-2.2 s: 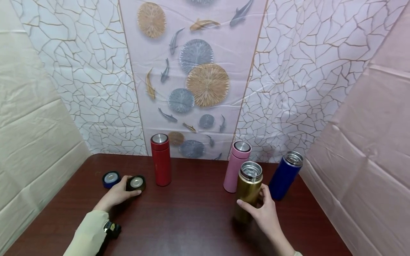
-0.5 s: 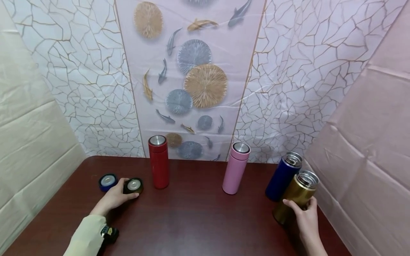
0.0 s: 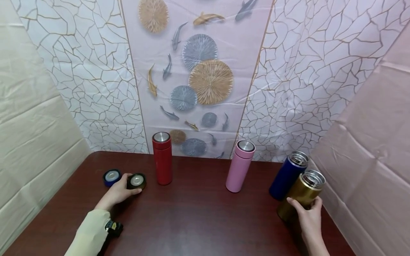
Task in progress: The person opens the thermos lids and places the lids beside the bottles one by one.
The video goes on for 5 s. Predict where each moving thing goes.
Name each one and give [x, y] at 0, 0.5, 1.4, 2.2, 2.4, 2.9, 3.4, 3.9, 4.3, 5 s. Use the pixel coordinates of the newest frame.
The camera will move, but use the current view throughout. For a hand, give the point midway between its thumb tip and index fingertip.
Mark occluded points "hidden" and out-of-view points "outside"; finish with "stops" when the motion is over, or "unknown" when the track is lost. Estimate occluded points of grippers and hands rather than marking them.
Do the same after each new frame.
left hand: [142, 182] [142, 181] [141, 166] [138, 158] [138, 158] [139, 158] [141, 159] stops
right hand: [300, 193] [300, 193] [320, 185] [272, 173] [248, 171] [204, 162] [183, 156] [172, 153] [167, 155] [164, 159]

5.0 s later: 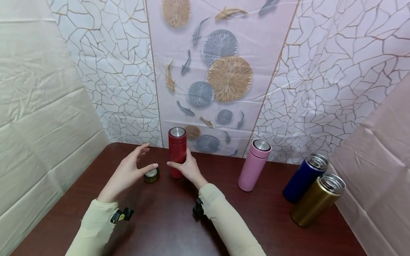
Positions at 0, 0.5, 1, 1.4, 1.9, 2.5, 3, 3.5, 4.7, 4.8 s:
red thermos bottle: [177, 156] [182, 162] [185, 167] [192, 173] [205, 180] [205, 196] [203, 218] [204, 226] [209, 205] [209, 208]
red thermos lid: [177, 134] [183, 140] [184, 145] [191, 151] [203, 159] [192, 172] [183, 194] [185, 205] [189, 194] [188, 197]
left hand: [159, 154] [160, 154] [162, 155] [165, 156] [172, 160] [184, 174] [189, 192] [193, 207] [194, 195] [193, 199]
right hand: [178, 154] [183, 160] [186, 163] [193, 171] [203, 178] [204, 196] [202, 218] [203, 228] [210, 206] [210, 210]

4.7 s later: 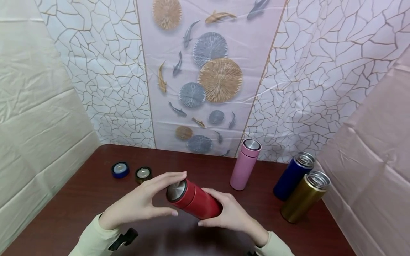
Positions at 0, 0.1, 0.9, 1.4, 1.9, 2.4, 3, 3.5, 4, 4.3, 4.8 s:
red thermos bottle: [201, 203] [200, 206] [201, 206] [199, 204] [201, 203] [203, 217] [203, 224] [203, 220] [202, 218] stops
red thermos lid: [180, 193] [179, 195] [178, 195] [176, 190] [177, 190] [178, 201] [178, 213] [177, 205] [177, 201] stops
left hand: [186, 193] [184, 197] [188, 196] [186, 190] [186, 191] [183, 201] [187, 214] [187, 207] [183, 203] [182, 199] [189, 200]
right hand: [202, 204] [201, 209] [203, 207] [201, 205] [203, 205] [203, 217] [203, 224] [204, 220] [203, 218] [203, 216] [205, 214]

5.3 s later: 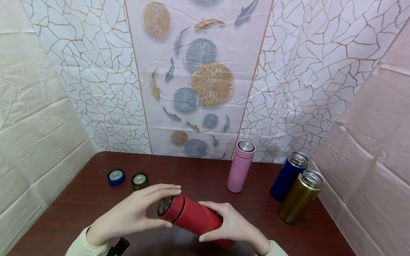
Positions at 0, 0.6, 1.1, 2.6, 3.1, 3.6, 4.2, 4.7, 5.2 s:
red thermos lid: [170, 207] [169, 203] [171, 202] [167, 204] [170, 206] [169, 208] [168, 211] [167, 213] [167, 216]
left hand: [180, 208] [180, 202] [182, 198] [178, 201] [185, 206] [184, 209] [181, 212] [179, 217] [177, 222]

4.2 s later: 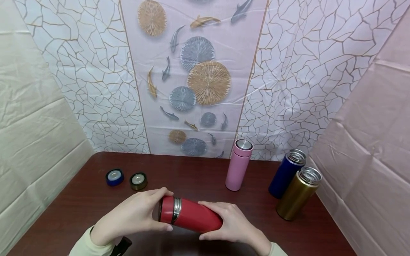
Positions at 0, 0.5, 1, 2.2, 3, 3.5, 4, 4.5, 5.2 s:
red thermos bottle: [198, 216] [198, 219] [199, 221] [206, 215] [213, 205] stops
red thermos lid: [166, 210] [165, 213] [165, 216] [160, 184] [167, 173] [170, 176] [170, 179] [169, 183] [171, 183]
left hand: [179, 211] [177, 216] [175, 221] [171, 184] [177, 171] [178, 173] [178, 177] [176, 181] [175, 179]
right hand: [203, 218] [203, 220] [204, 223] [214, 215] [220, 207] stops

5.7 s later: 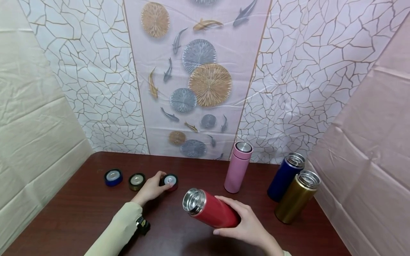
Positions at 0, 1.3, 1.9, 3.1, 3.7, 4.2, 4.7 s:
red thermos bottle: [212, 209] [272, 189] [263, 180] [259, 171] stops
left hand: [174, 178] [174, 178] [174, 178] [174, 178] [172, 167] [178, 168] [186, 175]
right hand: [219, 212] [273, 188] [265, 179] [262, 171] [272, 165] [266, 169] [247, 170]

